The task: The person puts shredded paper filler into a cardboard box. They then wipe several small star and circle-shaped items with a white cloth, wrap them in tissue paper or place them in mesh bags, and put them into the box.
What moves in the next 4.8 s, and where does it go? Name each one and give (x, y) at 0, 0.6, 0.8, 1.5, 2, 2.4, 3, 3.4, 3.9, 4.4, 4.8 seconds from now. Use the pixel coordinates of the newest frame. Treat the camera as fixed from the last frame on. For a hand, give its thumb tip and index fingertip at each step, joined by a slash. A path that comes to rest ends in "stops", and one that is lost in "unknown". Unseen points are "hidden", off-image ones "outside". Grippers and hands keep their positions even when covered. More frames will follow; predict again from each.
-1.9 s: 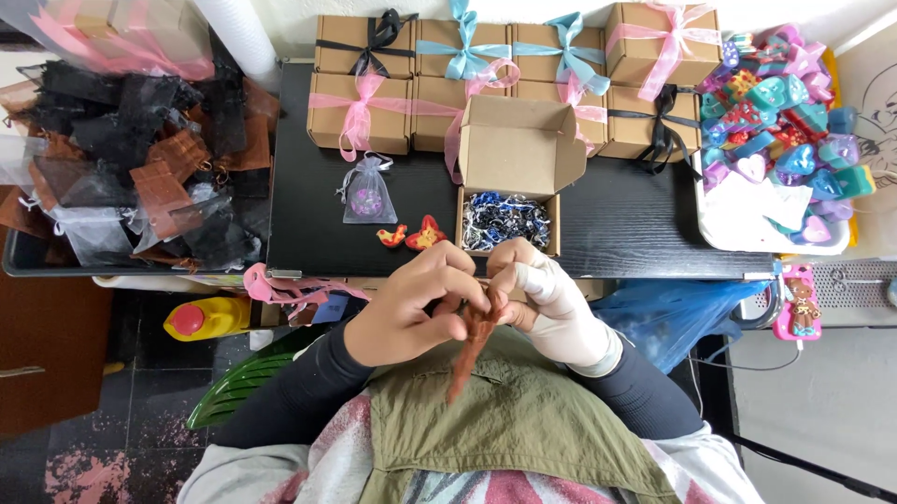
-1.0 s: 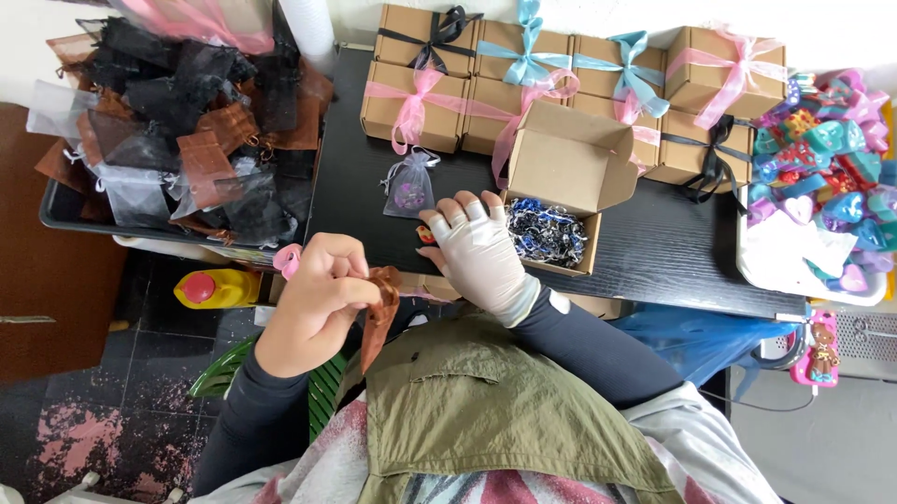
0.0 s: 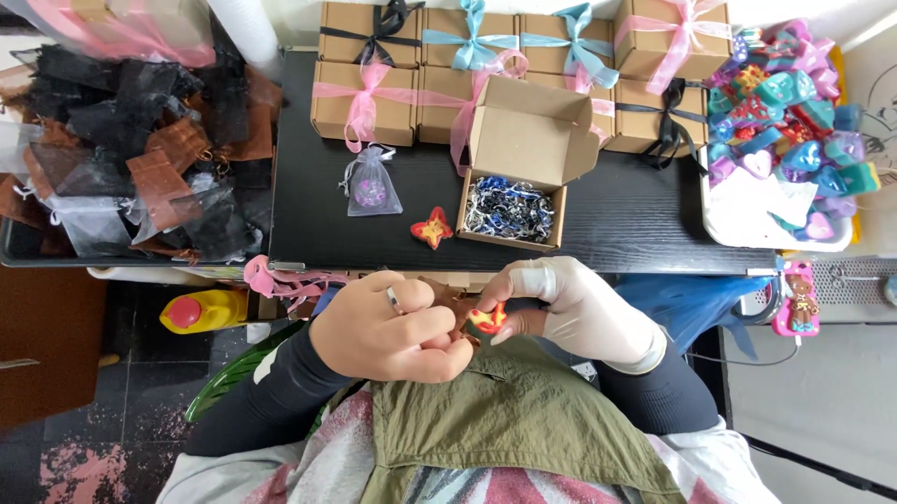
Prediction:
brown mesh drawstring bag: (451, 300) (474, 320) (474, 328) (474, 353) (500, 326) (513, 323) (527, 312) (528, 306) (529, 336) (523, 304) (529, 306)
small red and yellow curved piece: (486, 319) (498, 320) (499, 316) (512, 330) (539, 313) (549, 307) (542, 298) (544, 274) (521, 327) (518, 305) (520, 312)
black mesh drawstring bag: hidden hidden hidden hidden (440, 345) (457, 348) (469, 343) (479, 340) (482, 363) stops
left hand: (441, 322)/(464, 354) (488, 338)/(490, 365) (490, 323)/(502, 354) (514, 321)/(515, 314) (486, 274)/(517, 298) (513, 292)/(522, 315) (518, 290)/(539, 280) (515, 272)/(548, 256) (503, 287)/(544, 314) (516, 280)/(512, 290) (525, 281)/(517, 292)
right hand: (495, 340)/(489, 312) (500, 340)/(489, 323) (500, 338)/(492, 317) (503, 343)/(505, 331) (549, 336)/(546, 305) (550, 333)/(550, 301) (545, 319)/(544, 283) (545, 336)/(559, 273) (552, 318)/(571, 300) (534, 339)/(549, 296) (527, 330)/(535, 311)

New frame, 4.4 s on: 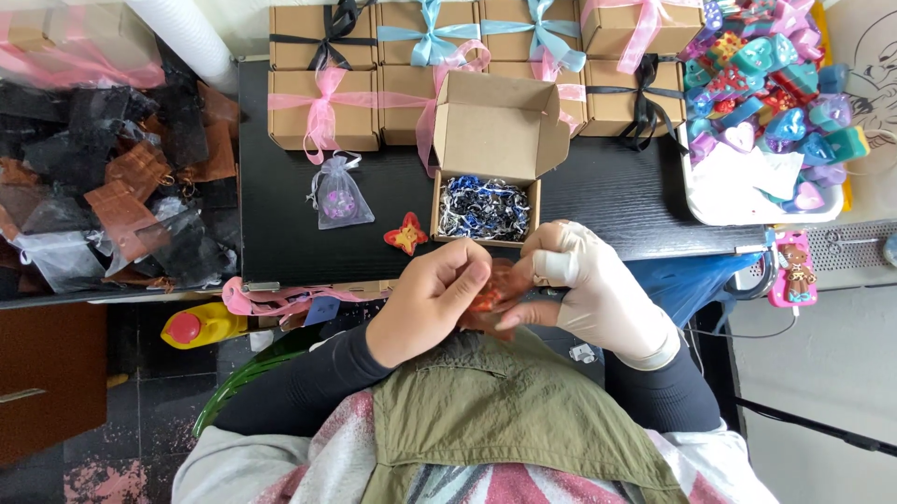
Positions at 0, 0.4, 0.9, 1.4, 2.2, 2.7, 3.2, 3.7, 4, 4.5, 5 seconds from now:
brown mesh drawstring bag: (495, 297) (501, 299) (498, 308) (496, 306) (493, 297) (494, 284) (492, 290) (505, 289) (510, 288) (528, 326) (478, 314)
small red and yellow curved piece: (485, 300) (487, 306) (489, 314) (486, 308) (492, 297) (481, 283) (498, 287) (489, 295) (483, 302) (482, 321) (481, 340)
black mesh drawstring bag: (454, 356) (454, 353) (453, 349) (446, 356) hidden hidden hidden hidden hidden hidden (443, 339)
left hand: (486, 273)/(485, 283) (496, 273)/(490, 284) (478, 273)/(492, 283) (455, 251)/(506, 270) (498, 312)/(506, 254) (488, 315)/(470, 238) (488, 304)/(494, 266) (488, 316)/(492, 279) (480, 322)/(477, 288) (455, 322)/(496, 278) (458, 276)/(471, 281)
right hand: (507, 332)/(518, 287) (499, 324)/(504, 304) (530, 298)/(536, 294) (538, 300)/(550, 281) (522, 326)/(531, 286) (554, 284)/(567, 260) (512, 313)/(517, 269) (589, 264)/(600, 227) (589, 315)/(569, 228) (554, 292)/(535, 292) (534, 327)/(562, 284)

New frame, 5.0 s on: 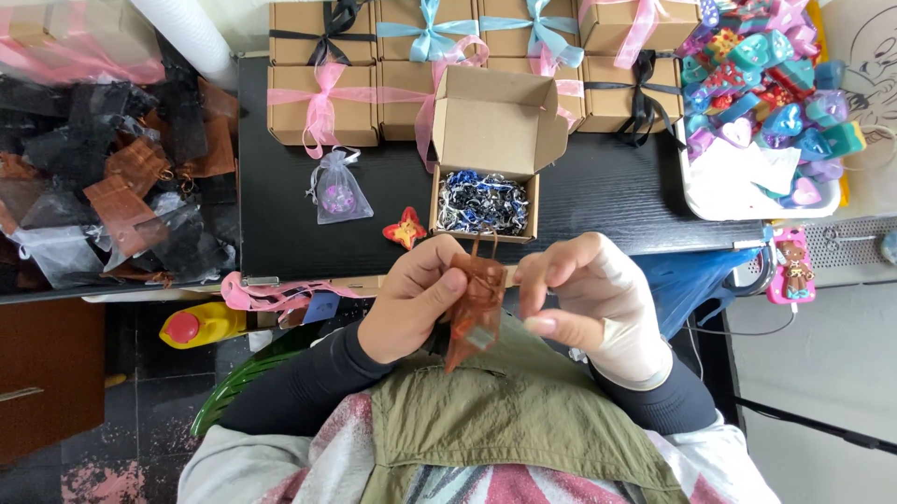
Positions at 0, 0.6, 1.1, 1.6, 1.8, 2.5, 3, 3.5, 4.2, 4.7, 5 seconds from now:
brown mesh drawstring bag: (475, 311) (486, 309) (483, 309) (478, 313) (477, 313) (474, 320) (473, 327) (470, 316) (484, 311) (494, 301) (519, 304)
left hand: (455, 272)/(469, 278) (479, 288)/(467, 289) (472, 287)/(461, 288) (477, 295)/(449, 296) (477, 298)/(452, 296) (486, 291)/(478, 290) (490, 303)/(477, 298) (470, 274)/(465, 286) (495, 295)/(457, 298) (503, 315)/(485, 256) (500, 310)/(494, 288)
right hand: (532, 325)/(560, 281) (514, 307)/(524, 278) (533, 296)/(534, 296) (513, 294)/(515, 283) (522, 290)/(530, 283) (513, 303)/(517, 293) (506, 305)/(503, 297) (538, 303)/(530, 304) (542, 315)/(502, 244) (527, 293)/(533, 285) (527, 292)/(543, 277)

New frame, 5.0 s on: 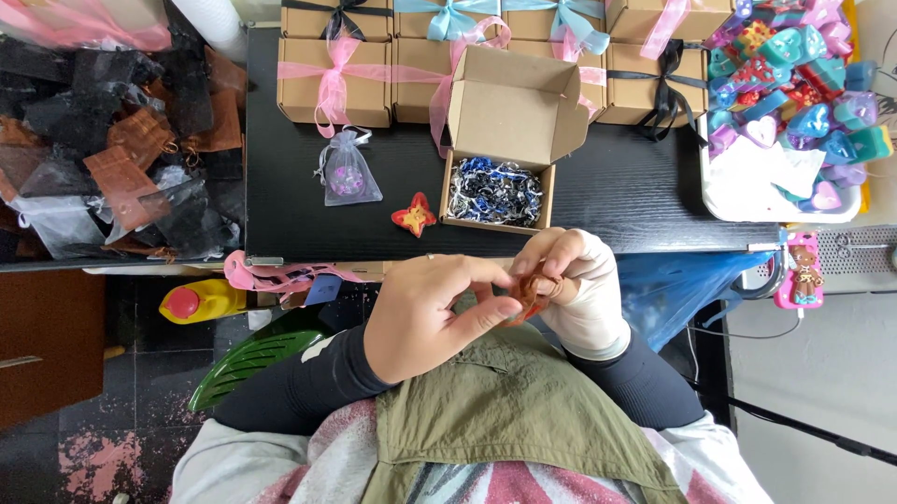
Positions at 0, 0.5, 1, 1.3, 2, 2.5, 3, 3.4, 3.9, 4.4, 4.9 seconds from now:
brown mesh drawstring bag: (530, 297) (495, 315) (509, 306) (508, 310) (522, 310) (510, 304) (497, 313) (492, 296) (513, 290) (508, 276) (496, 275)
small red and yellow curved piece: hidden (492, 329) (507, 316) (505, 315) (522, 321) (510, 319) (503, 331) (496, 312) (510, 301) (501, 269) (500, 288)
black mesh drawstring bag: hidden (447, 344) hidden hidden hidden hidden hidden hidden (441, 324) (431, 314) (423, 297)
left hand: (512, 302)/(507, 279) (494, 274)/(493, 282) (498, 298)/(486, 287) (498, 296)/(493, 278) (486, 296)/(466, 282) (485, 303)/(478, 292) (481, 297)/(463, 286) (458, 273)/(438, 265) (452, 285)/(436, 281) (415, 297)/(397, 290) (400, 262)/(379, 253)
right hand: (538, 285)/(555, 271) (533, 280)/(519, 262) (525, 278)/(525, 272) (527, 276)/(525, 269) (539, 270)/(534, 260) (528, 273)/(522, 263) (511, 288)/(502, 263) (522, 296)/(542, 253) (570, 266)/(594, 255) (612, 263)/(637, 268) (577, 270)/(576, 266)

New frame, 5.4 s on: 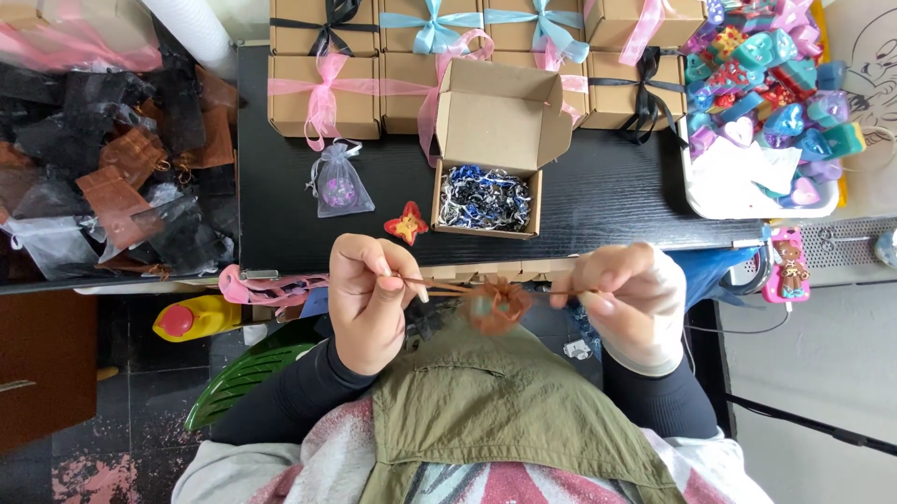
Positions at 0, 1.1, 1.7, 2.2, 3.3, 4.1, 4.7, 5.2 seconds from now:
brown mesh drawstring bag: (495, 305) (531, 209) (576, 203) (547, 214) (526, 181) stops
small red and yellow curved piece: (491, 315) (520, 225) (576, 209) (542, 218) (520, 184) stops
red and yellow star piece: (406, 224) (406, 224) (409, 223) (398, 228) (406, 242) (493, 269) (486, 309) (473, 325)
black mesh drawstring bag: (418, 322) hidden hidden hidden hidden hidden (451, 257) (457, 271)
left hand: (392, 279)/(381, 266) (462, 238)/(458, 219) (434, 260)/(403, 206) (412, 244)/(386, 223) (425, 258)/(401, 235) (496, 296)/(493, 241) (378, 253)/(422, 193) (415, 270)/(450, 213)
right hand: (594, 297)/(612, 289) (532, 190)/(530, 187) (604, 169)/(605, 156) (562, 200)/(553, 171) (533, 181)/(539, 157) (491, 309)/(487, 236) (490, 350)/(479, 298) (472, 355)/(471, 297)

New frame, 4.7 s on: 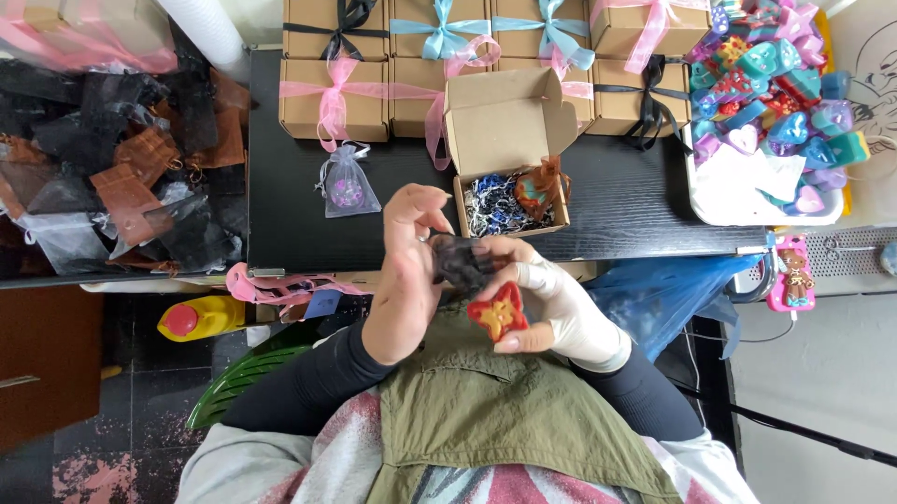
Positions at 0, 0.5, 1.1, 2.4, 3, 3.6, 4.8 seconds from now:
red and yellow star piece: (498, 314) (488, 327) (524, 344) (539, 311) (506, 307) (515, 301) (488, 294)
black mesh drawstring bag: (460, 262) (465, 275) (468, 334) (481, 295) (475, 295) (478, 284) (474, 302)
left hand: (390, 257)/(432, 199) (426, 274)/(459, 219) (456, 285)/(456, 301) (473, 296)/(481, 266) (496, 317)/(502, 266) (479, 302)/(501, 249) (509, 320)/(508, 282)
right hand: (497, 355)/(486, 303) (479, 359)/(479, 301) (532, 390)/(511, 332) (535, 367)/(531, 286) (482, 349)/(506, 276) (479, 324)/(523, 280) (498, 316)/(494, 258)

